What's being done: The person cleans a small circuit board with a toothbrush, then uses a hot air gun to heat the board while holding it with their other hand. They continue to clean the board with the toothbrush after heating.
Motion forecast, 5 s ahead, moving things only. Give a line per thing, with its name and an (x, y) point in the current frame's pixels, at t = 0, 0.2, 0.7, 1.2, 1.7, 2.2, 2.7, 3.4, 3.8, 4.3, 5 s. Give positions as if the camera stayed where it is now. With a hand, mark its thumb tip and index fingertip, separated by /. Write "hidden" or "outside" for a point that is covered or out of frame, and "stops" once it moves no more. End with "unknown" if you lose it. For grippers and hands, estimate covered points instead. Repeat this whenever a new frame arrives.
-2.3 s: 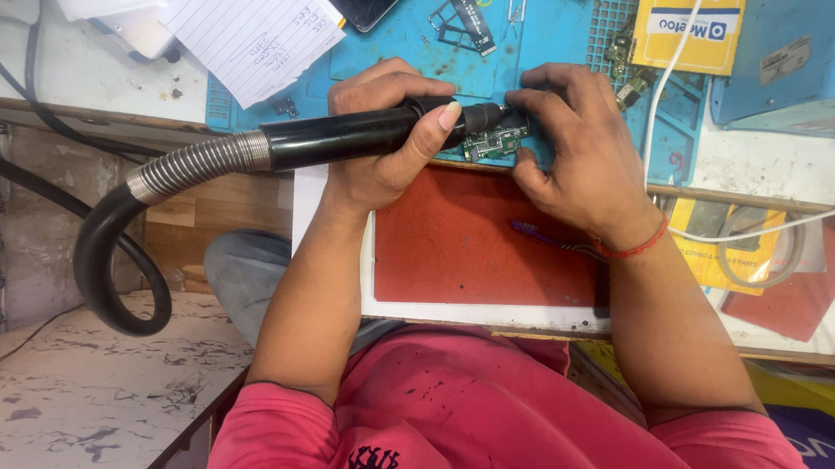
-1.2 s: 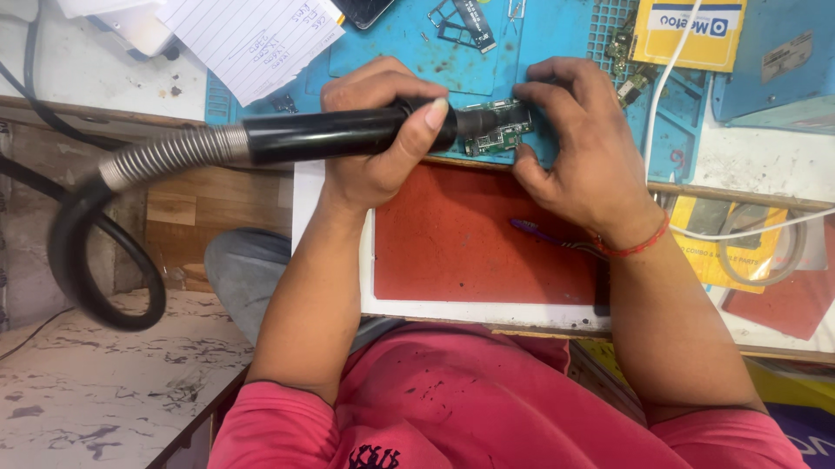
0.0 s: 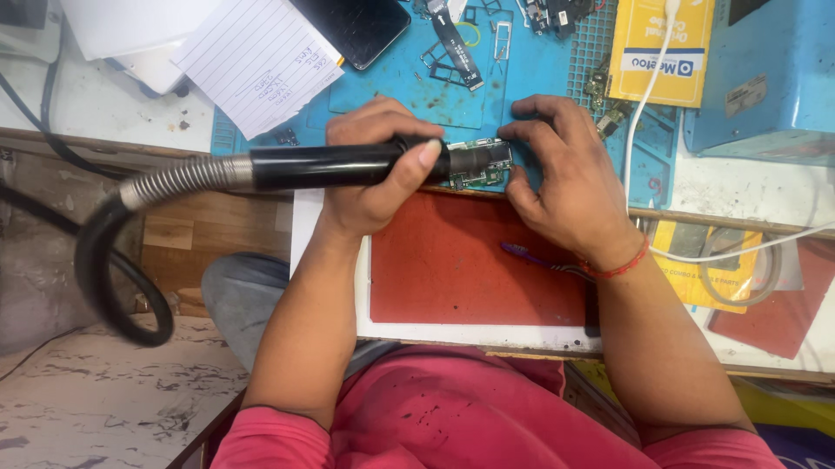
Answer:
left hand: (434, 153)/(437, 139) (432, 148)/(435, 136) (425, 141)/(427, 126) (424, 135)/(418, 118) (439, 143)/(434, 128) (431, 135)/(424, 115) (418, 129)/(420, 114) (446, 164)/(443, 143) (440, 142)/(435, 125) (439, 152)/(437, 136) (422, 129)/(419, 113)

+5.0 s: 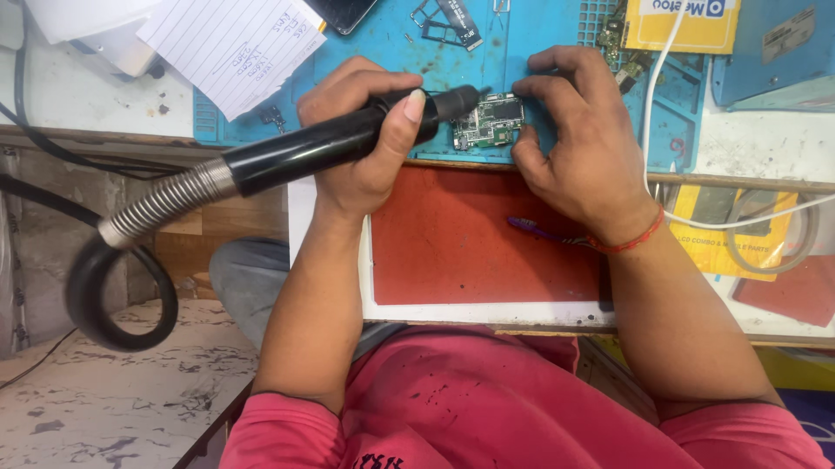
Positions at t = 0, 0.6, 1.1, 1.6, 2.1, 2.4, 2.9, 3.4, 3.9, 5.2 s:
small green circuit board: (487, 122) (487, 124) (488, 124) (487, 124) (486, 125) (497, 119) (505, 110) (503, 112) (501, 111) (483, 121)
left hand: (413, 102)/(410, 85) (437, 123)/(432, 101) (427, 115)/(423, 96) (426, 112)/(422, 95) (419, 124)/(424, 105) (420, 112)/(422, 99) (402, 92)/(406, 84) (418, 106)/(418, 95) (404, 100)/(405, 84) (416, 96)/(415, 84)
right hand: (529, 125)/(527, 93) (528, 128)/(526, 96) (527, 127)/(525, 95) (526, 128)/(524, 96) (528, 129)/(526, 97) (537, 129)/(528, 88) (531, 134)/(530, 90) (529, 135)/(526, 88) (528, 135)/(525, 89) (517, 138)/(520, 91)

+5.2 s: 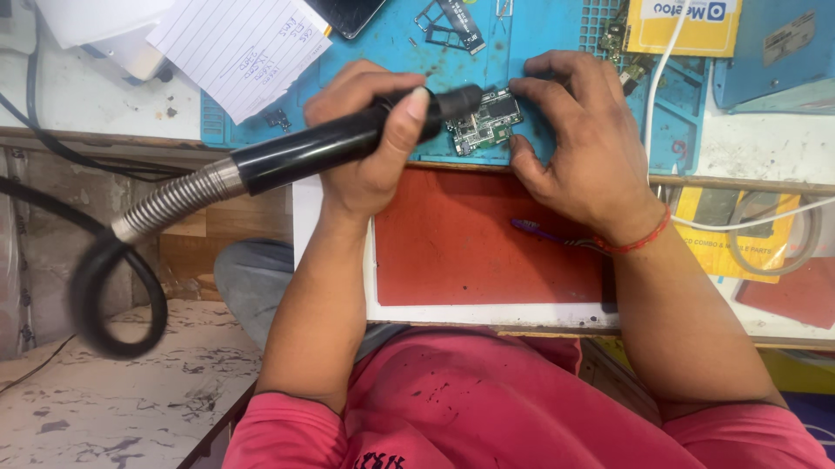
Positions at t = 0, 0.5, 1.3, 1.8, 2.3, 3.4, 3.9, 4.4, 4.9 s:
black hot air gun with hose: (333, 143) (341, 146) (341, 143) (364, 155) (348, 145) (334, 145) (339, 149) stops
left hand: (416, 99)/(417, 86) (437, 116)/(435, 98) (435, 114)/(431, 93) (464, 143)/(452, 112) (443, 111)/(435, 88) (421, 98)/(415, 86) (439, 129)/(434, 110) (429, 110)/(425, 91) (440, 116)/(432, 91)

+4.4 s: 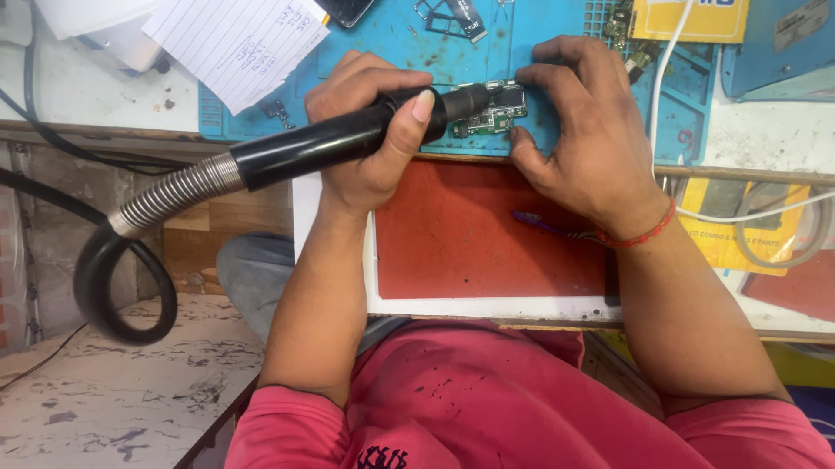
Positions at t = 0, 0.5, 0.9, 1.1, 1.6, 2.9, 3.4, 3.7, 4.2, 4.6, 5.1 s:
black hot air gun with hose: (334, 141) (340, 141) (340, 142) (330, 144) (410, 190) outside (49, 138) stops
small green circuit board: (489, 109) (489, 111) (487, 109) (486, 110) hidden (485, 91) (485, 91) (485, 91) (507, 115) (450, 182) (461, 187)
purple toothbrush: (562, 231) (562, 231) (562, 231) (562, 231) (562, 231) (562, 231) (562, 231) (562, 231) (586, 159) (479, 221) (488, 218)
left hand: (428, 103)/(424, 84) (439, 108)/(431, 84) (440, 110)/(433, 88) (416, 99)/(413, 73) (500, 166)/(467, 98) outside (24, 62)/(85, 50) (415, 84)/(388, 78) (506, 145)/(471, 101) (456, 217)/(427, 182) (457, 224)/(436, 185)
right hand: (519, 131)/(529, 83) (519, 131)/(527, 83) (519, 131)/(527, 82) (521, 132)/(529, 83) (468, 163)/(476, 100) (457, 186)/(490, 133) (518, 137)/(535, 117) (594, 212)/(600, 177) (592, 195)/(584, 148) (520, 253)/(481, 200) (527, 235)/(482, 188)

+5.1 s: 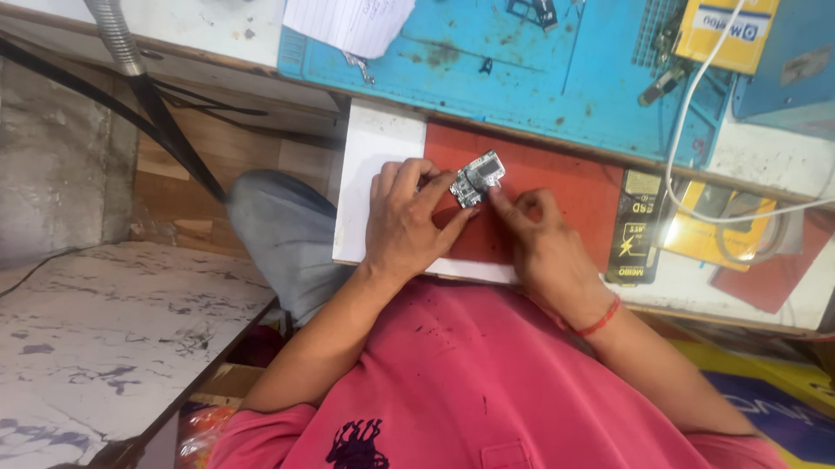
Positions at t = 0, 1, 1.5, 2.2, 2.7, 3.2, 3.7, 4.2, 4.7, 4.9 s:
purple toothbrush: (505, 208) (495, 182) (502, 179) (490, 219) (501, 208) (506, 179) (507, 175) (518, 173) (519, 174) (526, 172)
left hand: (468, 213)/(455, 173) (470, 217)/(452, 180) (468, 210)/(450, 172) (465, 213)/(442, 161) (467, 211)/(450, 174) (471, 212)/(451, 177) (474, 209)/(457, 175) stops
right hand: (527, 230)/(495, 182) (524, 217)/(495, 176) (528, 222)/(492, 181) (521, 241)/(482, 191) (528, 232)/(496, 187) (533, 230)/(505, 182) (541, 228)/(513, 179) (544, 220)/(519, 173) (535, 230)/(511, 184) (538, 224)/(513, 175)

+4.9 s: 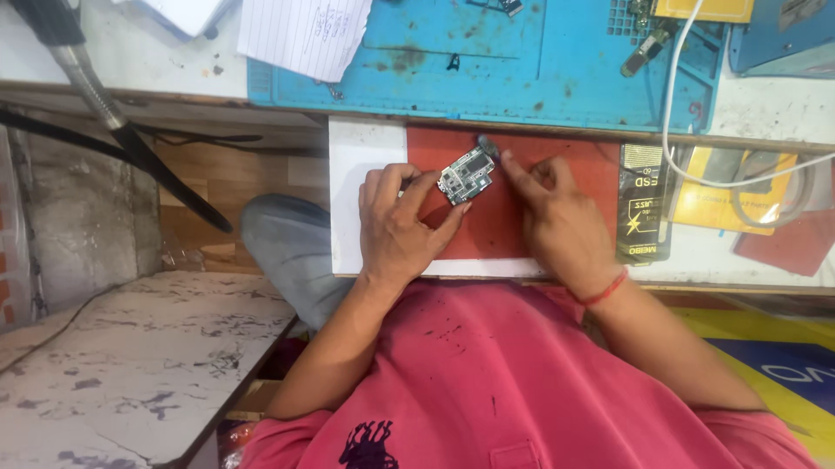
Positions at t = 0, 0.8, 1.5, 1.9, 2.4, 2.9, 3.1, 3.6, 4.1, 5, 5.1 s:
purple toothbrush: (504, 164) (487, 191) (483, 194) (480, 195) (481, 191) (478, 211) (466, 189) (474, 206) (473, 199) (478, 204) (496, 175)
left hand: (460, 206)/(439, 176) (460, 206)/(438, 175) (459, 206)/(440, 174) (459, 206)/(439, 172) (459, 205)/(436, 168) (456, 206)/(428, 158) (456, 202)/(430, 158) (455, 204)/(434, 172) (453, 205)/(430, 165) (455, 207)/(432, 171) (457, 207)/(434, 173)
right hand: (529, 213)/(497, 167) (529, 216)/(493, 175) (517, 217)/(482, 178) (520, 217)/(481, 174) (518, 215)/(483, 177) (509, 231)/(459, 180) (509, 221)/(468, 179) (518, 224)/(475, 182) (504, 223)/(464, 185) (519, 224)/(476, 183) (523, 221)/(485, 179)

